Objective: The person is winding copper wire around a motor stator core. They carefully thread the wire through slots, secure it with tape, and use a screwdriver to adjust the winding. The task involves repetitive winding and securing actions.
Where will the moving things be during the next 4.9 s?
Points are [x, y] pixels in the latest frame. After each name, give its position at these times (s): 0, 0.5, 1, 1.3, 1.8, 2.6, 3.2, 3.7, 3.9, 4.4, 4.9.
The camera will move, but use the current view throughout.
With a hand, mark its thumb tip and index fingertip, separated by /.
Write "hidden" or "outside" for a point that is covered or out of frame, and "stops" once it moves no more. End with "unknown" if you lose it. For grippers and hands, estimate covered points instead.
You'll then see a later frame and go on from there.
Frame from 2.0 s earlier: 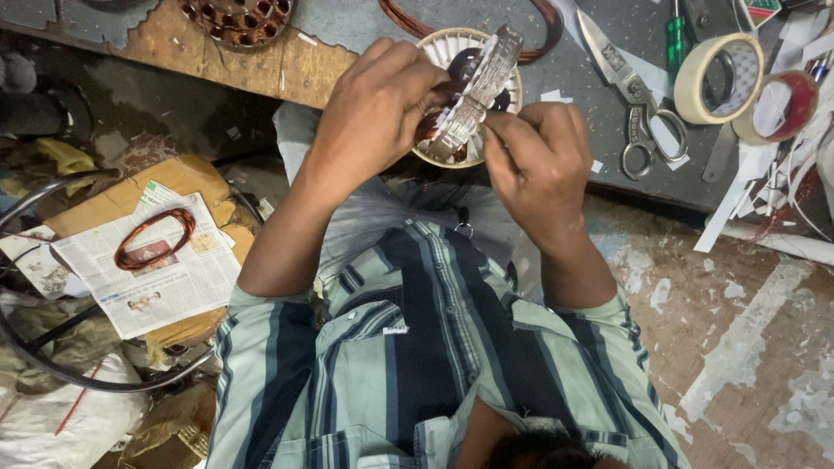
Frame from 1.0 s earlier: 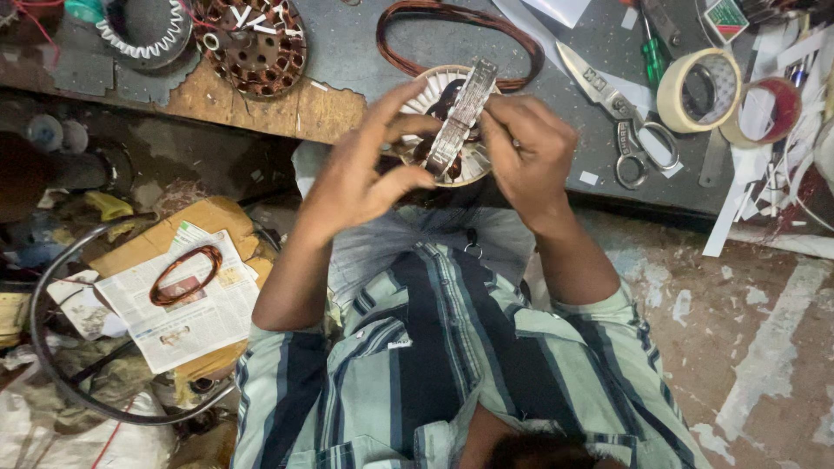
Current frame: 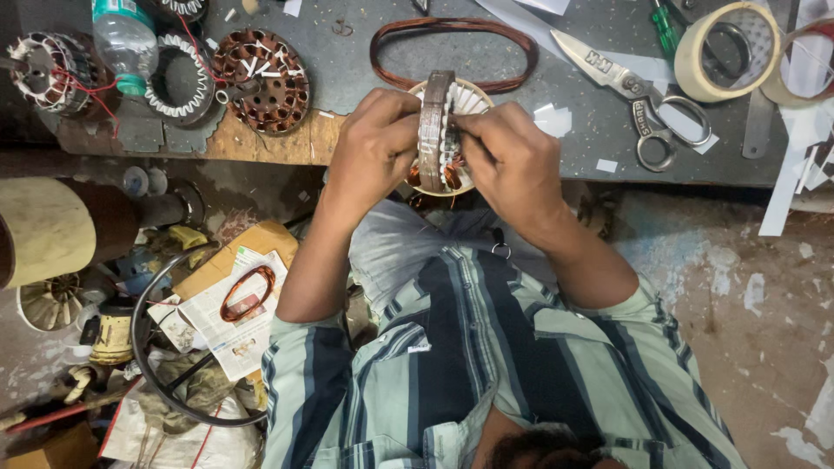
small white insulation paper piece: hidden hidden hidden hidden hidden [555, 131] [556, 125] [499, 187] [475, 205] [468, 208] [533, 135]
left hand: [414, 134]/[428, 121] [418, 144]/[418, 122] [415, 130]/[417, 115] [411, 140]/[420, 120] [410, 130]/[410, 111] [450, 239]/[450, 231] [476, 241]/[474, 233] [470, 230]/[466, 199] [466, 209]/[469, 193] [454, 213]/[463, 204] [297, 156]/[294, 148]
right hand: [465, 134]/[462, 117] [463, 134]/[467, 121] [460, 136]/[466, 124] [467, 138]/[473, 122] [500, 145]/[498, 125] [555, 190]/[558, 180] [567, 138]/[571, 134] [518, 188]/[515, 169] [482, 209]/[480, 194] [475, 215]/[474, 203] [541, 143]/[547, 133]

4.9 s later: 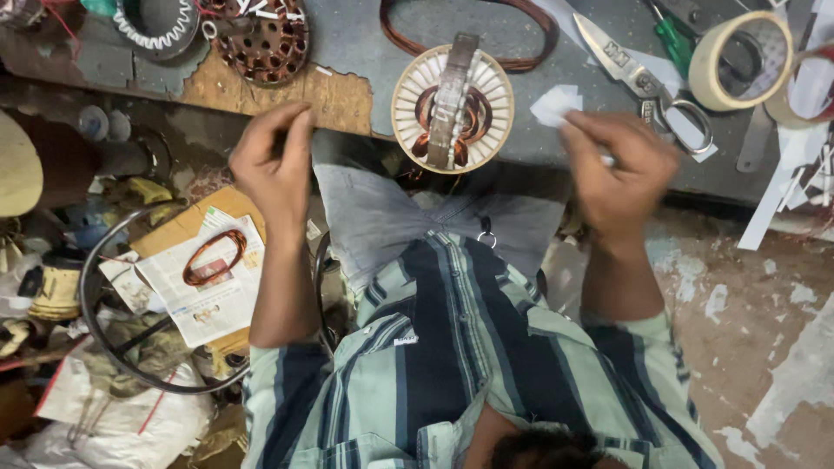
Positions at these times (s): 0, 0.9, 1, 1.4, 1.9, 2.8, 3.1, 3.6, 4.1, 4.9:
metal stator core with copper windings: [451, 102] [456, 103] [456, 103] [459, 106] [469, 101] [475, 104] [478, 105] [487, 108] stops
small white insulation paper piece: [562, 119] [474, 97] [473, 92] [478, 95] hidden hidden hidden hidden hidden hidden
left hand: [305, 117]/[302, 107] [437, 93]/[435, 80] [439, 95]/[437, 79] [443, 92]/[443, 78] [427, 166]/[437, 104] [448, 159]/[435, 122] [439, 162]/[425, 124] [437, 156]/[457, 131] [485, 179]/[461, 153] [474, 184]/[444, 158]
right hand: [570, 127]/[578, 117] [483, 104]/[489, 96] [479, 107]/[487, 95] [503, 121]/[484, 100] [506, 128]/[503, 115] [513, 153]/[513, 139] [518, 148]/[517, 139] [520, 147]/[525, 138] [476, 176]/[500, 139] [479, 177]/[514, 156]

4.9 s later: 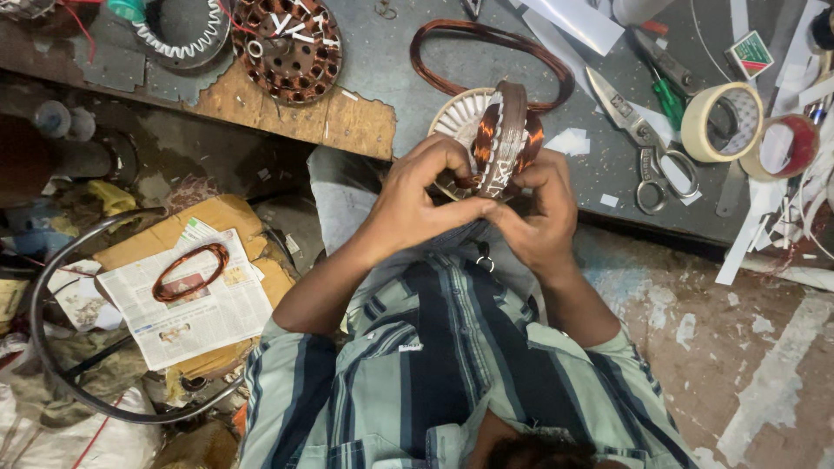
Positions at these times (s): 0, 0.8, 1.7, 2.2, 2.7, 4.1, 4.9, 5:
metal stator core with copper windings: [506, 139] [503, 121] [527, 126] stops
oval copper wire coil: [491, 64] [491, 64] [491, 64] [478, 33] [519, 31] [532, 44] [551, 73] [550, 79]
oval copper wire coil: [491, 66] [491, 66] [491, 66] [479, 36] [504, 36] outside outside outside
left hand: [483, 207]/[457, 180] [514, 134]/[515, 67] [430, 176]/[426, 141] outside [503, 33]/[509, 10] outside outside outside
right hand: [482, 201]/[516, 184] [534, 127]/[529, 62] [578, 147]/[570, 135] [531, 25]/[534, 8] [560, 33]/[564, 16] [623, 37]/[611, 25] [654, 42]/[645, 34] [653, 31]/[648, 26]

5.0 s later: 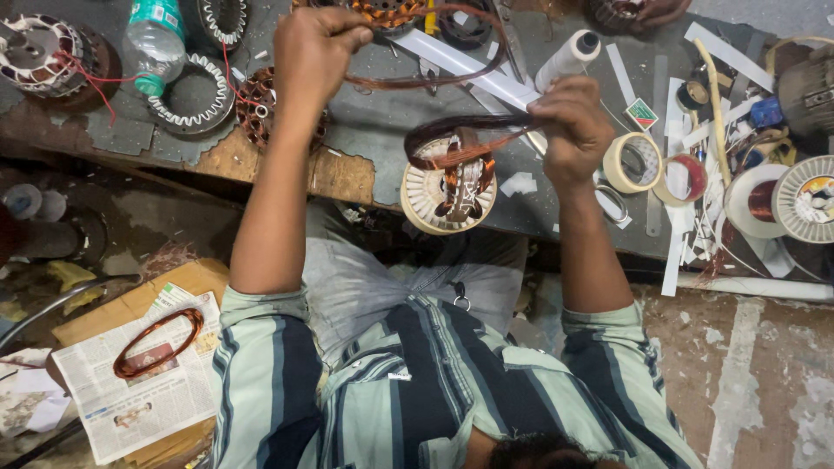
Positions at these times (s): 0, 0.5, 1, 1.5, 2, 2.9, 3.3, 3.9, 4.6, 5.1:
oval copper wire coil: [473, 139] [454, 58] [451, 65] [471, 62] [475, 66] [468, 53] [452, 32] [446, 49] [446, 53] [428, 37]
oval copper wire coil: [424, 46] [449, 118] [459, 121] stops
left hand: [367, 32]/[363, 19] [414, 97]/[410, 83] [426, 42]/[425, 22] [426, 57]/[428, 63] [422, 59]/[427, 70] [405, 45]/[419, 65] [373, 39]/[390, 58] [389, 58]/[400, 69] [389, 66]/[398, 74] [377, 49]/[392, 51]
right hand: [538, 112]/[533, 106] [521, 36]/[508, 23] [498, 50]/[490, 38] [539, 73]/[532, 49] [515, 88]/[506, 75] [499, 69]/[492, 60] [498, 75]/[494, 71] [507, 70]/[503, 57] [491, 56]/[494, 38] [487, 86]/[481, 81]

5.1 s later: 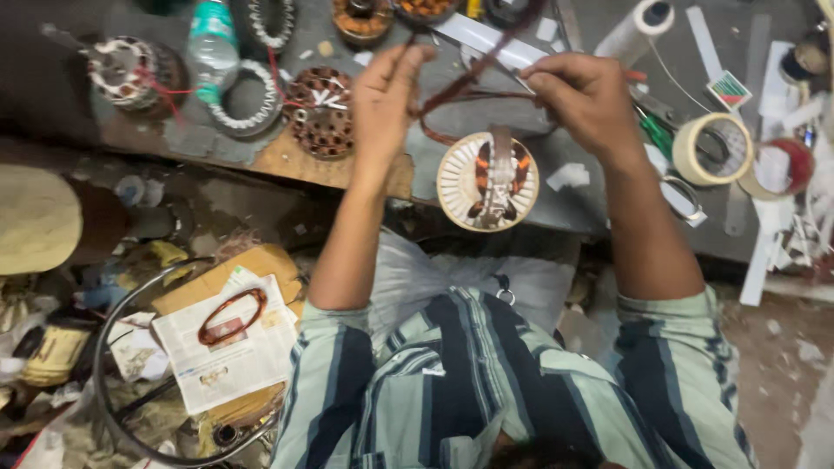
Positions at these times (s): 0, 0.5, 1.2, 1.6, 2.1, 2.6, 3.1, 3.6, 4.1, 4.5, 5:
oval copper wire coil: [469, 36] [445, 41] [506, 77] [487, 54] [469, 44] [465, 48] [454, 46] [461, 45] [464, 38] [458, 34] [409, 34]
left hand: [415, 57]/[431, 55] [383, 57]/[405, 62] [429, 87]/[444, 101] [405, 76]/[424, 87] [390, 62]/[411, 77] [383, 66]/[404, 78] [374, 62]/[397, 74] [376, 64]/[396, 76] [387, 65]/[407, 80] [385, 60]/[404, 70] [348, 61]/[372, 64]
right hand: [535, 82]/[528, 76] [550, 74]/[543, 67] [542, 41]/[536, 40] [553, 64]/[552, 51] [505, 83]/[493, 78] [527, 69]/[516, 69] [527, 69]/[520, 63] [543, 38]/[533, 52] [559, 33]/[564, 10] [533, 51]/[531, 42] [539, 119]/[534, 111]

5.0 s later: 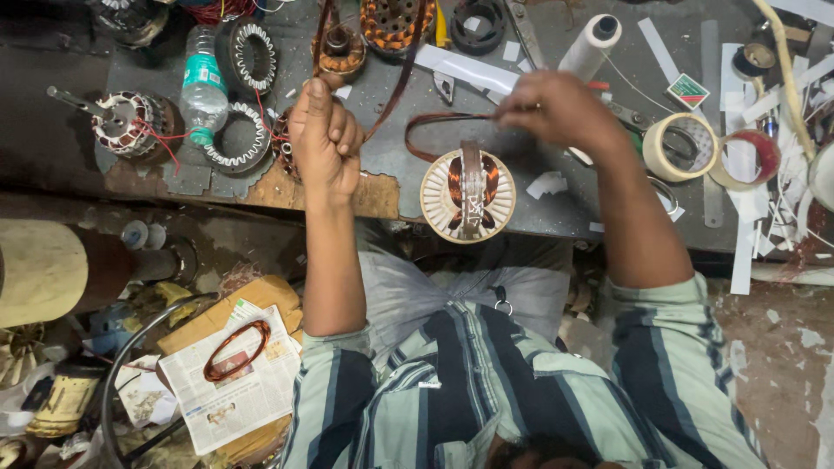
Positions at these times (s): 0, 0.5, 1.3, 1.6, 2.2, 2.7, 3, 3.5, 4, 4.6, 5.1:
metal stator core with copper windings: [472, 190] [472, 190] [472, 190] [472, 190] [472, 190] [472, 190] [472, 190] [472, 190] [472, 190] [442, 183] [430, 196]
oval copper wire coil: [370, 55] [389, 51] [412, 74] [428, 71] [400, 121] [365, 104] [380, 200] [328, 154] [320, 158] [354, 182] [398, 190]
left hand: [314, 85]/[339, 85] [342, 93]/[361, 90] [338, 149]/[359, 147] [324, 133]/[353, 115] [429, 101]/[447, 103] [338, 134]/[301, 88] [390, 224]/[410, 108] [367, 178]/[341, 127] [357, 183]/[329, 132] [406, 202]/[408, 156] [396, 219]/[387, 171]
right hand: [507, 122]/[501, 116] [532, 122]/[517, 107] outside outside [388, 30]/[365, 21] [381, 85]/[362, 82] [380, 227]/[389, 227] [397, 309]/[380, 251] [405, 290]/[395, 239] [472, 207]/[463, 196] [471, 209]/[481, 200]

